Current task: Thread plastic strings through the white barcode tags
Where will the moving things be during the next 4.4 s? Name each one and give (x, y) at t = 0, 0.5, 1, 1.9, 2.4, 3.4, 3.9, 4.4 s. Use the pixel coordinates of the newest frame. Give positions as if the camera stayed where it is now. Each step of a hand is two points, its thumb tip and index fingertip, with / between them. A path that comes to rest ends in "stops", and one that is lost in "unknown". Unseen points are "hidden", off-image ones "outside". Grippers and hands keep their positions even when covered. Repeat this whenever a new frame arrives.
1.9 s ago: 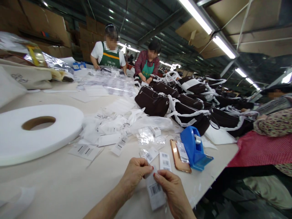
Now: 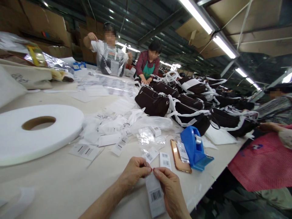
white barcode tag with string: (156, 194) (157, 194) (157, 195) (152, 187) (152, 186) (149, 188) stops
left hand: (152, 170)/(150, 172) (152, 177)/(153, 168) (150, 175)/(149, 168) (157, 169)/(155, 170) (160, 169)/(157, 169) (161, 175)/(160, 175) (160, 175)/(160, 171) (161, 172)/(160, 171)
right hand: (155, 171)/(155, 173) (156, 169)/(157, 171) (157, 171)/(157, 173) (163, 166)/(159, 165) (159, 169)/(159, 170) stops

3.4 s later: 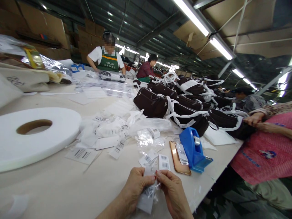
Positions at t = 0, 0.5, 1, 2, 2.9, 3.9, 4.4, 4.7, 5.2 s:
white barcode tag with string: (147, 192) (146, 191) (148, 190) (150, 197) (151, 198) (152, 198) (152, 190) (153, 191) (154, 196)
left hand: (159, 179)/(159, 178) (159, 179)/(158, 174) (160, 175)/(159, 174) (163, 183)/(162, 178) (165, 187)/(164, 182) (164, 185)/(162, 183) (164, 178)/(158, 183) (163, 180)/(158, 186) (168, 183)/(164, 184)
right hand: (157, 173)/(158, 176) (157, 171)/(158, 173) (157, 172)/(159, 175) (162, 178)/(162, 179) (161, 182)/(162, 180) (160, 178)/(162, 176) (161, 177)/(160, 182) (161, 180)/(161, 186) (163, 178)/(164, 185)

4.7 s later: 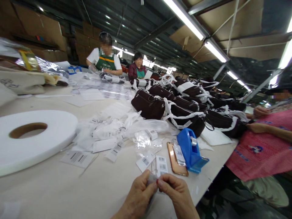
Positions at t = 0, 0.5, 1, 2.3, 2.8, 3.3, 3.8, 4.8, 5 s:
white barcode tag with string: (150, 192) (151, 197) (150, 194) hidden hidden hidden (164, 207) stops
left hand: (160, 181)/(155, 187) (164, 184)/(161, 185) (160, 180)/(158, 182) unknown
right hand: (158, 180)/(158, 187) (160, 179)/(162, 186) (164, 176)/(162, 179) (202, 150)/(201, 150) (210, 157)/(209, 160) (203, 170)/(203, 173) (186, 213)/(191, 217) (172, 206)/(176, 204) (174, 207)/(179, 207)

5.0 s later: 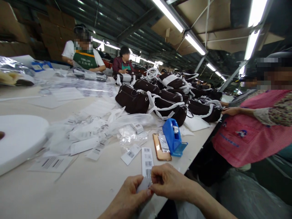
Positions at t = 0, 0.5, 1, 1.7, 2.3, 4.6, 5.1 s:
white barcode tag with string: (144, 193) (144, 196) (145, 197) (143, 196) (141, 193) (162, 151) (161, 143)
left hand: (157, 192)/(155, 193) (154, 193)/(156, 192) (153, 197)/(157, 193) (150, 188)/(149, 191) (146, 187)/(145, 185) unknown
right hand: (154, 190)/(158, 189) (160, 185)/(156, 188) (156, 193)/(154, 186) (149, 191)/(150, 185) (141, 197)/(136, 200) (171, 117)/(169, 120) (164, 119)/(164, 117)

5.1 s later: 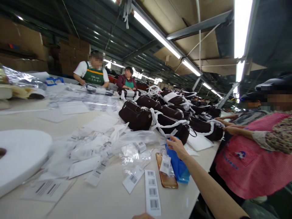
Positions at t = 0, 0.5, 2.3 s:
right hand: (167, 137)/(168, 136) (142, 159)/(142, 159) unknown

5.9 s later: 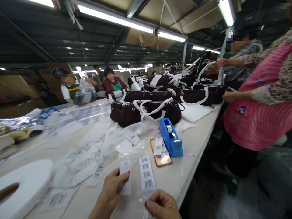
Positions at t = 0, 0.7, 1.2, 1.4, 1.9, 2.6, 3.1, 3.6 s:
white barcode tag with string: (125, 178) (111, 191) (112, 191) (114, 192) (113, 197) (115, 199) (115, 200) (119, 207)
small clear plastic bag: (144, 204) outside outside outside outside outside outside outside
left hand: (131, 172)/(129, 170) (115, 181)/(114, 175) (116, 182)/(113, 179) (116, 183)/(114, 180) (118, 189)/(114, 188) (119, 190)/(117, 188) (122, 192)/(119, 189) (126, 198)/(124, 195)
right hand: (147, 204)/(150, 206) outside outside outside outside (128, 216)/outside (128, 213)/outside (125, 210)/outside

